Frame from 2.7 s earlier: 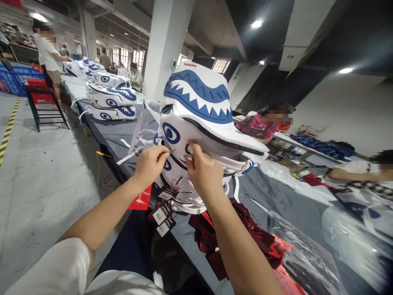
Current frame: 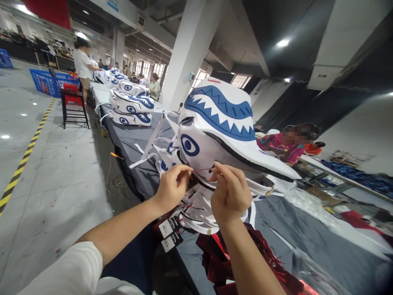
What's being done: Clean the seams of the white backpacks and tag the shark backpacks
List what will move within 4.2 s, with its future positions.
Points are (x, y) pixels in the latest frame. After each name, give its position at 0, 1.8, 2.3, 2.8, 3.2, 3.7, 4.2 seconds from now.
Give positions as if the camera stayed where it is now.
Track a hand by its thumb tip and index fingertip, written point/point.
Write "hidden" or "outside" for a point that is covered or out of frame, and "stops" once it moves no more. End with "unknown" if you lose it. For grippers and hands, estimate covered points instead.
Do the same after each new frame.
red and black hang tag: hidden hidden hidden (188, 196) (193, 186) (194, 185) (186, 190)
left hand: (190, 173)/(193, 172) (197, 177)/(200, 174) (194, 180)/(195, 178) (195, 182)/(196, 181) (187, 180)/(196, 185) (200, 178)/(199, 177) (197, 173)/(201, 174)

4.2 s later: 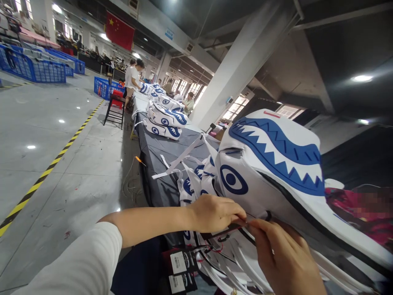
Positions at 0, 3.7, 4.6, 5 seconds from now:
red and black hang tag: (222, 234) hidden hidden (237, 231)
left hand: (240, 217)/(244, 219) (236, 229)/(238, 228) (239, 233)/(243, 234) (230, 238)/(239, 229)
right hand: (254, 229)/(249, 224) (254, 235)/(251, 229) (270, 252)/(265, 241) (267, 269)/(266, 250)

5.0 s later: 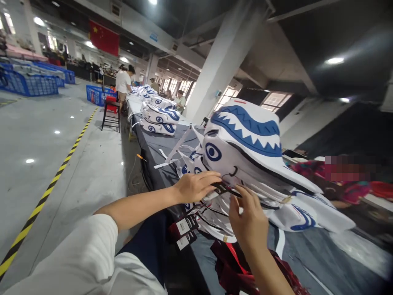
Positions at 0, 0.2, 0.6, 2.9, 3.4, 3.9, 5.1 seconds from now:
red and black hang tag: (220, 188) (208, 191) stops
stack of tagged shark backpacks: (215, 215) (215, 215) (215, 215) (215, 215) (215, 215) (215, 215) (219, 183)
short stack of shark backpacks: (187, 166) (187, 166) (187, 166) (176, 136) stops
pile of red hang tags: (249, 270) (249, 270) (249, 270) (249, 270) (249, 270) (276, 291) outside
left hand: (212, 186)/(218, 180) (175, 167)/(176, 164) (162, 167)/(160, 165) (178, 168)/(177, 167) (169, 187)/(170, 182) (191, 261)/(196, 267) (207, 213)/(225, 221)
right hand: (233, 196)/(232, 187) (214, 204)/(212, 192) (167, 174)/(164, 171) (162, 167)/(160, 167) (173, 207)/(170, 202) outside outside/(259, 285)

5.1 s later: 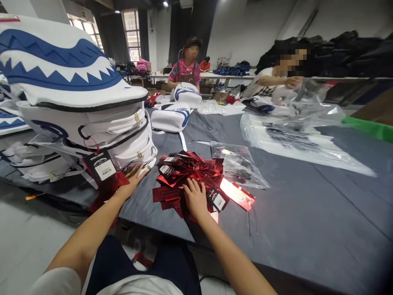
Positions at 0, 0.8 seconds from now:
stack of tagged shark backpacks: (114, 152) (99, 142)
left hand: (133, 180)/(147, 171) (112, 174)/(122, 165)

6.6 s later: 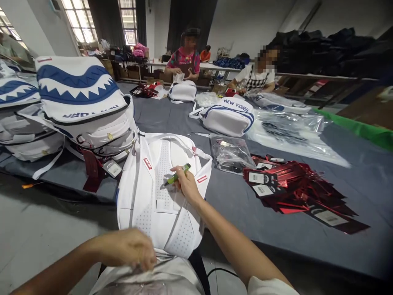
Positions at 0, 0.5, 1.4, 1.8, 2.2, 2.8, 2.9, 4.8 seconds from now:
white shark backpack: (163, 193) (164, 192) (168, 187) (171, 182) (170, 178) (166, 178) (166, 179) (163, 178)
green pen-shaped tool: (177, 175) (210, 187) (204, 190) (206, 190) (216, 188) (211, 190) (212, 190) hidden
left hand: (158, 234)/(159, 244) (167, 226)/(172, 216) (195, 179)/(188, 175) (193, 167)/(182, 160) (192, 190)/(187, 181) (193, 190)/(186, 184) (193, 190)/(186, 184) (190, 179)/(188, 171)
right hand: (173, 165)/(168, 168) (199, 191)/(203, 181) (198, 194)/(201, 184) (202, 193)/(204, 184) (206, 180)/(207, 181) (200, 183)/(199, 187) (200, 183)/(200, 186) unknown

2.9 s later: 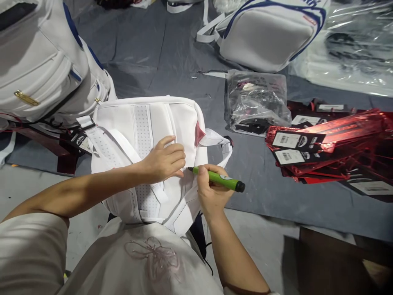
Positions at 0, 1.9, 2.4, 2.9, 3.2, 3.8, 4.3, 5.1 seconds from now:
white shark backpack: (147, 162) (132, 174) (107, 180) (166, 194) (171, 216) (168, 197) (166, 188) (166, 188)
green pen-shaped tool: (216, 178) hidden hidden hidden (201, 208) (194, 177) (193, 171) (187, 169)
left hand: (187, 174)/(179, 165) (173, 187)/(174, 161) (138, 195)/(141, 169) (163, 159)/(176, 121) (165, 172)/(194, 123) (171, 150)/(192, 120) (173, 145)/(190, 119) (171, 143)/(186, 122)

